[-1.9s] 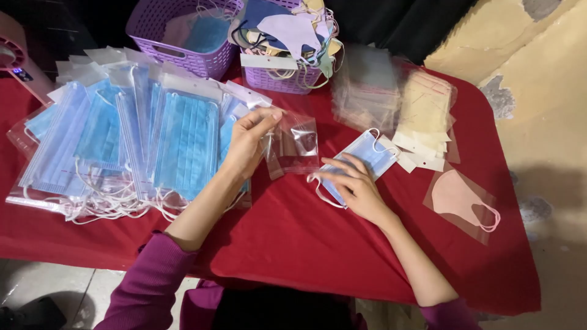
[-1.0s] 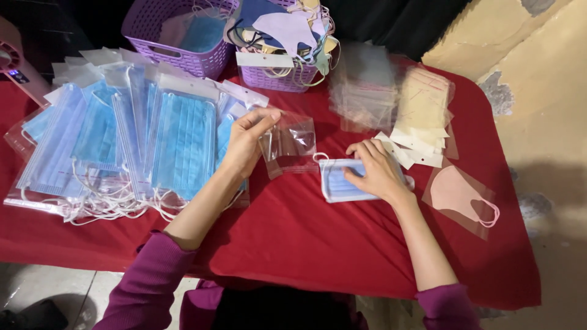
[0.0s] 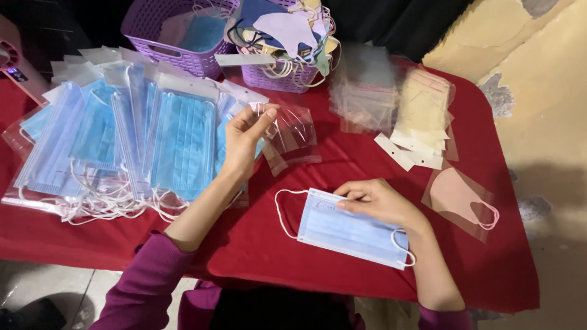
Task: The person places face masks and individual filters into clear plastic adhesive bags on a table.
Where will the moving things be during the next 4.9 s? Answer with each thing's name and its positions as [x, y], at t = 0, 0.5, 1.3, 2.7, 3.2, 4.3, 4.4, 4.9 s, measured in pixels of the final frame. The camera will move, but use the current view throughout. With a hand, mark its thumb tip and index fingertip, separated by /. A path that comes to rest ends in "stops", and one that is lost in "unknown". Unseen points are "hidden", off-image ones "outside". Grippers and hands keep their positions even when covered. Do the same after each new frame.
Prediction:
pale lavender-blue pleated face mask: [353, 229] [343, 214] [332, 208] [340, 191] [344, 190] [360, 187] [358, 184] [347, 184]
clear plastic bag with white header: [278, 119] [279, 129] [289, 136] [289, 132] [289, 132] [289, 120] stops
left hand: [275, 110]/[276, 107] [288, 122]/[286, 117] [289, 122]/[289, 114] [293, 123]/[309, 119] [304, 144]/[314, 122] [285, 123]/[286, 99] [287, 125]/[288, 99] [299, 137]/[303, 111]
right hand: [340, 208]/[330, 199] [336, 191]/[332, 180] [328, 183]/[325, 174] [348, 166]/[345, 157] [349, 165]/[349, 155] [371, 162]/[372, 152] [371, 161]/[372, 151] [358, 160]/[360, 151]

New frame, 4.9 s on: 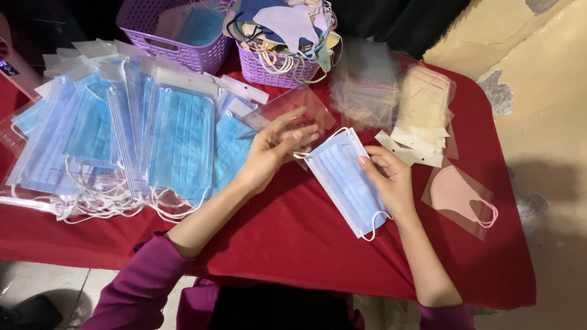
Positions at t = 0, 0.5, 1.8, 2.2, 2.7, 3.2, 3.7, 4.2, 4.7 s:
pale lavender-blue pleated face mask: [348, 182] [360, 172] [332, 186] [318, 144] [313, 141] [306, 130] [309, 128] [307, 131] [182, 143]
clear plastic bag with white header: [289, 117] [290, 121] [303, 144] [295, 125] [301, 130] [296, 120] [302, 120] [301, 124] [184, 135]
left hand: [300, 133]/[303, 107] [298, 130]/[302, 105] [319, 156]/[322, 127] [281, 118]/[273, 90] [310, 140]/[309, 126] [323, 160]/[325, 147] [314, 147]/[315, 134] [310, 151]/[304, 128] [173, 131]/[153, 87]
right hand: [359, 158]/[360, 148] [378, 148]/[379, 140] [343, 162]/[342, 159] [348, 169]/[349, 162] [346, 167]/[346, 163] [346, 169]/[343, 165] [347, 165]/[346, 161] [347, 166]/[345, 162] [351, 160]/[344, 156]

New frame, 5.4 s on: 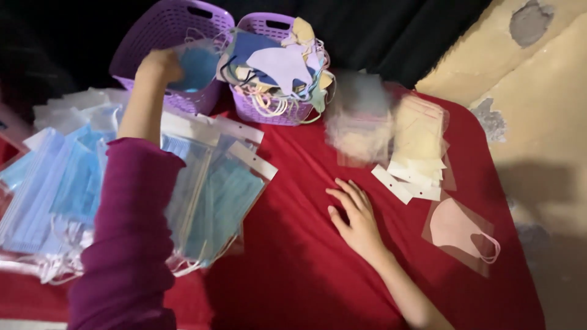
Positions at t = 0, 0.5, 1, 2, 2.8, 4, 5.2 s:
bright blue pleated face mask: [194, 69] [196, 66] [227, 109] [322, 238] stops
clear plastic bag with white header: hidden hidden hidden [413, 181] [302, 237] [295, 257] [333, 220]
left hand: [173, 74]/[170, 65] [182, 86]/[169, 75] unknown
right hand: [332, 208]/[329, 191] [333, 205]/[329, 189] [338, 216]/[335, 200] [424, 190]/[426, 184] [313, 276]/[307, 262] [340, 235]/[345, 228] [389, 201]/[388, 203]

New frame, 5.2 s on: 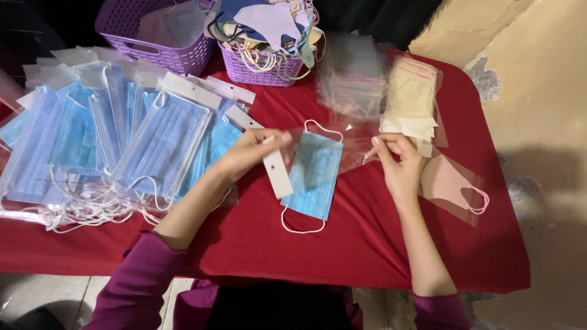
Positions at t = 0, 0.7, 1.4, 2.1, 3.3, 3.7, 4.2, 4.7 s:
bright blue pleated face mask: [313, 174] [313, 174] [329, 170] [346, 158] [332, 181] [327, 181] [319, 140] [313, 144]
clear plastic bag with white header: [321, 158] [274, 131] [255, 115] [246, 115] [265, 124] [277, 133] [251, 121] [275, 136]
left hand: [289, 138]/[297, 143] [292, 152]/[294, 113] [274, 122]/[265, 95] [271, 122]/[261, 93] [295, 145]/[294, 104] [302, 168]/[306, 123] [283, 134]/[272, 89] [304, 165]/[295, 128]
right hand: [374, 139]/[373, 140] [328, 161]/[325, 157] [342, 163]/[348, 152] [365, 151]/[368, 145] [342, 162]/[347, 176] [337, 164]/[341, 172] [358, 154]/[357, 150] [348, 156]/[348, 151]

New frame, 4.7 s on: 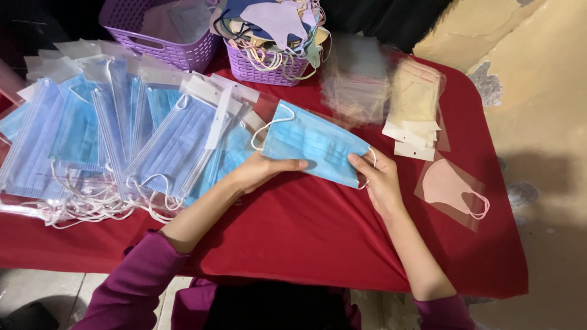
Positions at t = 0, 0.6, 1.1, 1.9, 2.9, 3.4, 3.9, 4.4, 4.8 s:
bright blue pleated face mask: [317, 144] [317, 139] [305, 133] [303, 136] [267, 121] [167, 127] [167, 133] stops
clear plastic bag with white header: [280, 135] [298, 131] [290, 126] [292, 128] [264, 110] [168, 118] [168, 124] stops
bright blue pleated face mask: [190, 18] [190, 18] [190, 18] [190, 18] [190, 18] [190, 18] [190, 18] [190, 18] [195, 7]
left hand: [310, 165]/[300, 128] [304, 155]/[304, 132] [304, 156]/[306, 139] [311, 165]/[313, 148] [273, 136]/[269, 122] [164, 122]/[122, 66] [189, 126]/[183, 110] [169, 26]/[156, 18] [192, 50]/[188, 50]
right hand: [351, 157]/[352, 152] [352, 154]/[353, 151] [346, 161]/[348, 155] [337, 167]/[340, 166] [341, 161]/[337, 150] [328, 170]/[327, 158] [317, 180]/[313, 161] [316, 174]/[312, 155] [314, 173]/[309, 152]

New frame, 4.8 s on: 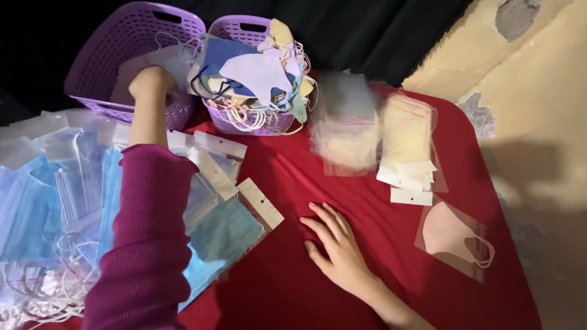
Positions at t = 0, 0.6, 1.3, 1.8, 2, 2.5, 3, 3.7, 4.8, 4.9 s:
bright blue pleated face mask: [174, 64] [133, 69] [319, 292] [309, 320] stops
clear plastic bag with white header: hidden hidden hidden [425, 191] [425, 191] [371, 227] [284, 251] [260, 329] [307, 245] [307, 245]
left hand: [174, 100]/[171, 100] [142, 59]/[135, 52] [279, 246]/[282, 239] [278, 244]/[283, 235] [277, 245]/[283, 237] [306, 262]/[317, 239] [289, 231]/[299, 212] [306, 279]/[302, 277] [282, 240]/[285, 227] [281, 240]/[284, 226]
right hand: [308, 243]/[302, 220] [312, 255]/[307, 233] [402, 208]/[401, 193] [411, 199]/[419, 199] [410, 195]/[419, 201] [355, 239]/[357, 241] outside/[287, 329] [312, 279]/[317, 257] [364, 235]/[369, 226] [364, 235]/[368, 227]

